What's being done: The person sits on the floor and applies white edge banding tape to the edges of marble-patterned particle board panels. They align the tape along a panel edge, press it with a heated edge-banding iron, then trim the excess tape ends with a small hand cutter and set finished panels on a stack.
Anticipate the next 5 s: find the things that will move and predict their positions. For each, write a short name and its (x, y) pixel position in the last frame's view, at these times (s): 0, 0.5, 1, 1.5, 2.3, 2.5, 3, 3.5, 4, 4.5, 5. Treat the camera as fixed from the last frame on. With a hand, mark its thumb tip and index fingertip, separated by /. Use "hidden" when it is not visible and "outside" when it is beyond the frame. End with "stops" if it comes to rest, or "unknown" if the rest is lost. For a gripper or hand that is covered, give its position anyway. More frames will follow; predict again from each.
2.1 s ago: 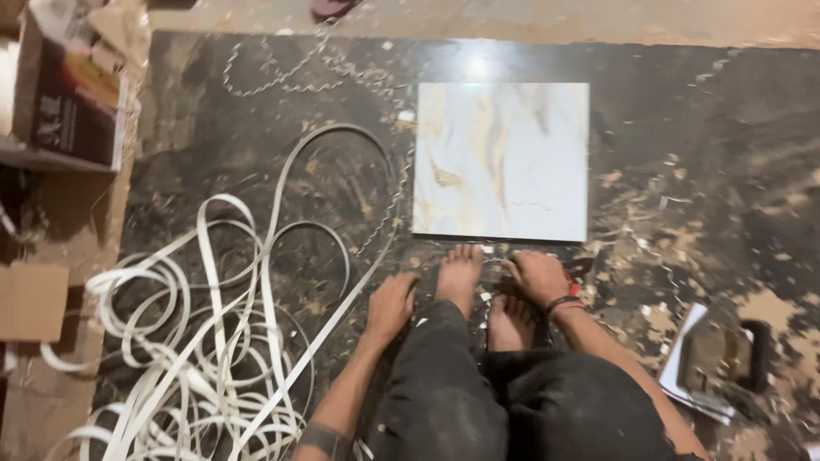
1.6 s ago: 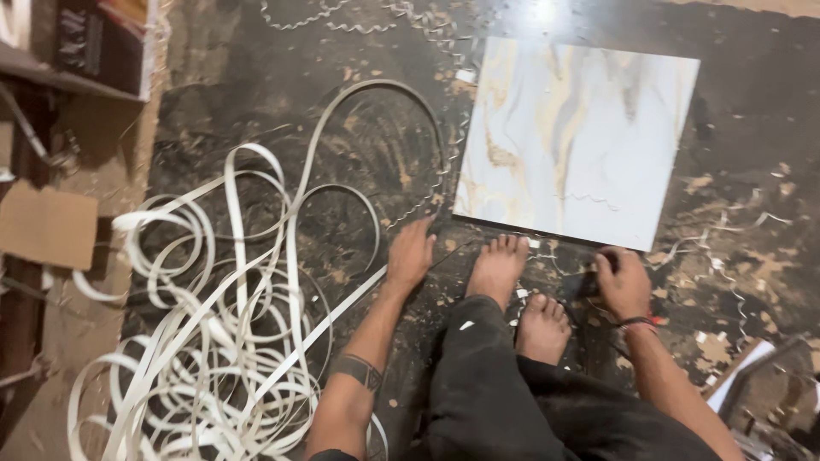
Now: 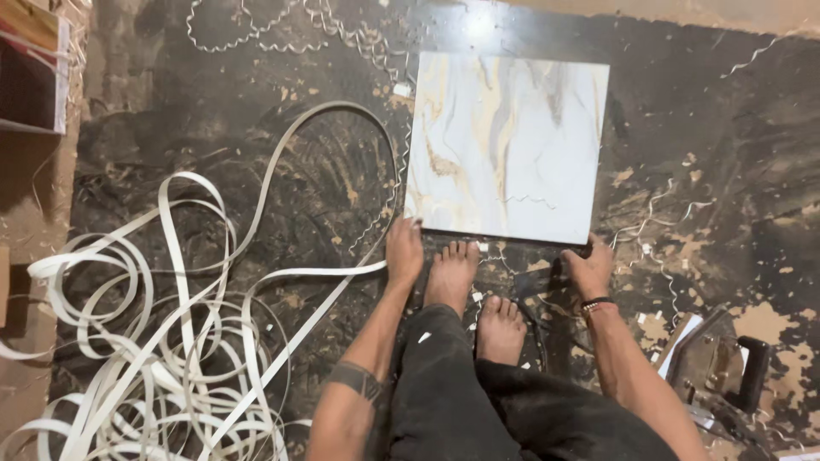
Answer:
marble-patterned particle board panel: (507, 149) (520, 222) (546, 254) (546, 225) (549, 268) (565, 267) (540, 249) (550, 255) (513, 238) (516, 250) (507, 244)
long white edge banding tape: (173, 346) (166, 371) (170, 400) (151, 420) outside outside outside outside outside outside outside
left hand: (419, 215)/(418, 207) (367, 258)/(379, 254) (380, 240)/(393, 238) (371, 258)/(375, 253) (457, 269)/(447, 241) (472, 256)/(466, 227) (434, 249)/(425, 217) (425, 239)/(421, 207) (650, 254)/(658, 242) (646, 259)/(650, 248) (656, 258)/(657, 247)
right hand: (557, 235)/(570, 214) (635, 294)/(669, 280) (661, 325)/(690, 327) (568, 220)/(563, 210) (505, 255)/(504, 207) (505, 255)/(494, 224) (710, 241)/(714, 217) (721, 256)/(728, 229) (717, 256)/(721, 228) (752, 336)/(759, 345) (759, 320)/(754, 314)

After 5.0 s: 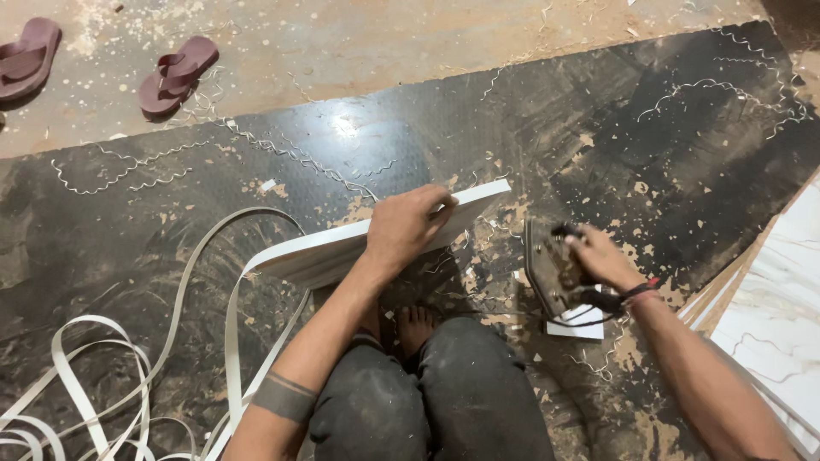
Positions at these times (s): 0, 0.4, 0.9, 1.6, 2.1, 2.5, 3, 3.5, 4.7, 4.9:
marble-patterned particle board panel: (359, 243) (362, 242) (345, 251) (359, 250) (377, 240) (356, 248) (362, 247) stops
long white edge banding tape: (135, 397) (116, 420) outside outside outside outside outside outside outside outside
metal iron with black handle: (559, 269) (540, 190) (480, 191) (426, 202) (522, 174) (394, 210) (285, 236) (266, 244) (252, 255) (253, 255)
left hand: (451, 209)/(449, 203) (451, 207)/(449, 201) (417, 216)/(415, 212) (316, 249)/(309, 245) (315, 250)/(310, 245) (310, 250)/(297, 244) (265, 263)/(250, 252) (265, 251)/(267, 255) (271, 236)/(268, 238) (264, 228)/(260, 231)
right hand: (564, 232)/(566, 232) (552, 140)/(551, 139) (471, 141)/(480, 131) (413, 152)/(422, 137) (518, 120)/(528, 125) (379, 157)/(398, 150) (271, 183)/(296, 176) (259, 186)/(284, 170) (260, 181)/(290, 168) (264, 181)/(291, 168)

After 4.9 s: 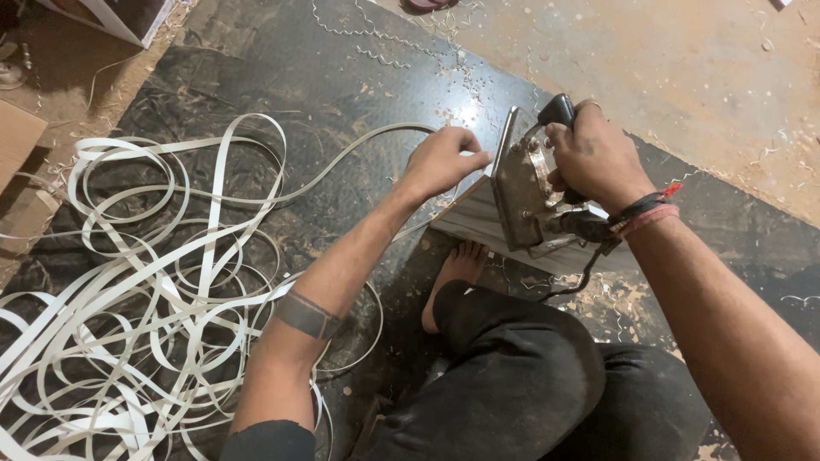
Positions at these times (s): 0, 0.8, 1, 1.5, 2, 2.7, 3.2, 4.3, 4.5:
marble-patterned particle board panel: (564, 237) (562, 234) (568, 235) (553, 229) (564, 233) (570, 230) (553, 227) (570, 230) (545, 232)
long white edge banding tape: (160, 307) (314, 196) stops
metal iron with black handle: (536, 179) (526, 182) (522, 184) (651, 231) (715, 312) (644, 390) stops
left hand: (490, 159)/(474, 158) (474, 202)/(476, 170) (487, 194)/(487, 179) (483, 200)/(484, 185) (466, 200)/(468, 177) (439, 190)/(439, 174) (470, 209)/(474, 189) (484, 205)/(479, 186) (477, 153)/(482, 147)
right hand: (551, 128)/(570, 133) (537, 131)/(560, 125) (528, 135)/(552, 129) (664, 188)/(679, 184) (748, 290)/(741, 287) (671, 360)/(689, 367) (640, 206)/(634, 201) (713, 175)/(670, 186) (738, 180)/(697, 182)

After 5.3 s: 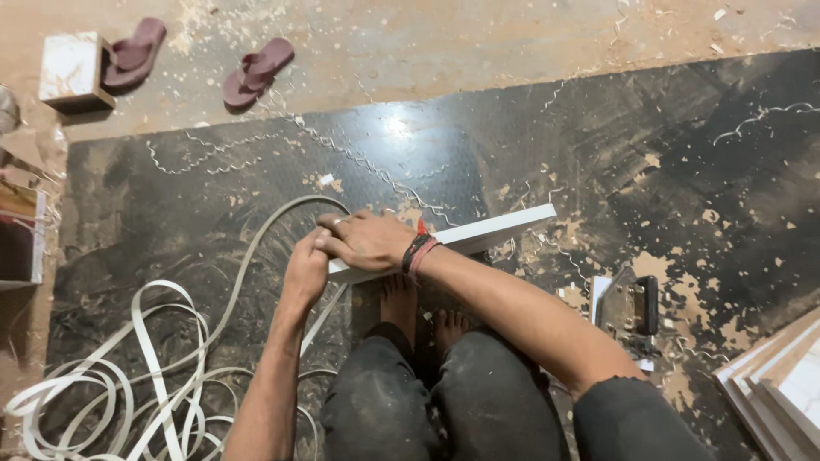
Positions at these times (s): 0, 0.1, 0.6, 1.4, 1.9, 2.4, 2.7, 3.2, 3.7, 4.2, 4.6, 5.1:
marble-patterned particle board panel: (438, 243) (436, 243) (420, 234) (393, 245) (393, 251) stops
flat black hand cutter: hidden hidden hidden (504, 265) (540, 287) (532, 287) (533, 282) (535, 274) (547, 279) (551, 271) (540, 266) (537, 283)
left hand: (326, 230)/(341, 232) (322, 231)/(334, 233) (454, 242)/(438, 200) (491, 235)/(504, 197) (505, 236)/(507, 208) (502, 237)/(510, 210) (504, 238)/(511, 210) (506, 238)/(513, 211) (507, 239)/(515, 211) (505, 233)/(515, 205) (503, 237)/(502, 213) (502, 234)/(513, 210)
right hand: (334, 243)/(332, 220) (363, 230)/(349, 223) (539, 144)/(514, 159) (505, 274)/(500, 256) (534, 282)/(536, 248) (537, 258)/(512, 250) (532, 254)/(512, 241) (532, 252)/(519, 237) (533, 245)/(518, 237) (530, 230)/(518, 239) (524, 217)/(506, 233) (542, 244)/(522, 240)

